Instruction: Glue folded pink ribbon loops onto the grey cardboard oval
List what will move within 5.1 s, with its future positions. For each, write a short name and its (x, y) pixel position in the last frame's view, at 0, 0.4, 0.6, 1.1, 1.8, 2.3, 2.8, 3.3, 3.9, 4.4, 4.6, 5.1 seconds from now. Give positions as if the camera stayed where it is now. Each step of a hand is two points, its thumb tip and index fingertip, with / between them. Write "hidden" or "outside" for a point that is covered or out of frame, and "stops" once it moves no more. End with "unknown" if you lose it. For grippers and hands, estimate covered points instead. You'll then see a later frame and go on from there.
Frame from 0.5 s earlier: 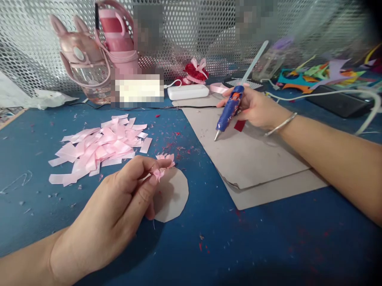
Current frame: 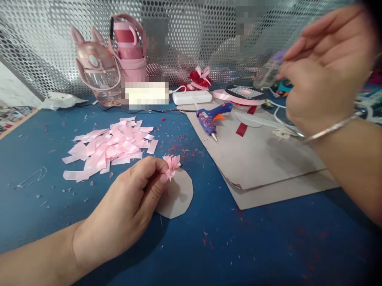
grey cardboard oval: (175, 193) (175, 193) (175, 193) (175, 193) (175, 193) (175, 193) (175, 193) (175, 193) (175, 193) (171, 199) (170, 200) (171, 210)
folded pink ribbon loop: (169, 172) (168, 167) (168, 174) (174, 181) (173, 166) (175, 164) (174, 164) (174, 163) (173, 163) (176, 169) (177, 170) (189, 230)
left hand: (163, 175)/(165, 183) (169, 168)/(169, 183) (173, 175)/(175, 185) (176, 180)/(178, 190) (168, 181)/(172, 177) (168, 187)/(170, 185) (168, 186)/(171, 183) (168, 186)/(172, 181) (169, 187)/(172, 179) (164, 189)/(163, 172) (167, 184)/(159, 157) (160, 206)/(200, 206)
right hand: (273, 69)/(291, 50) (181, 155)/(165, 162) (178, 177)/(159, 179) (176, 180)/(178, 187) (181, 163)/(181, 170) (183, 160)/(178, 168) (181, 160)/(178, 168) (181, 159)/(183, 167) (179, 161)/(184, 169) (191, 149)/(187, 143) (189, 187)/(193, 174) (208, 196)/(193, 203)

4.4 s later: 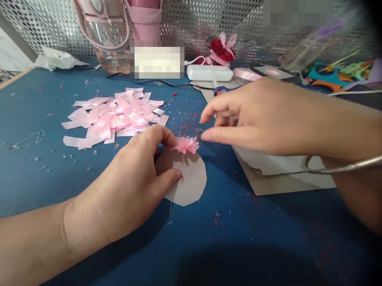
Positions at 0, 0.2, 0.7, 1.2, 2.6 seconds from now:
folded pink ribbon loop: (191, 146) (194, 147) (224, 211) (225, 195) (197, 159)
left hand: (176, 167)/(176, 149) (181, 161)/(175, 129) unknown
right hand: (211, 126)/(206, 120) (206, 167)/(210, 155) (247, 175)/(230, 181) unknown

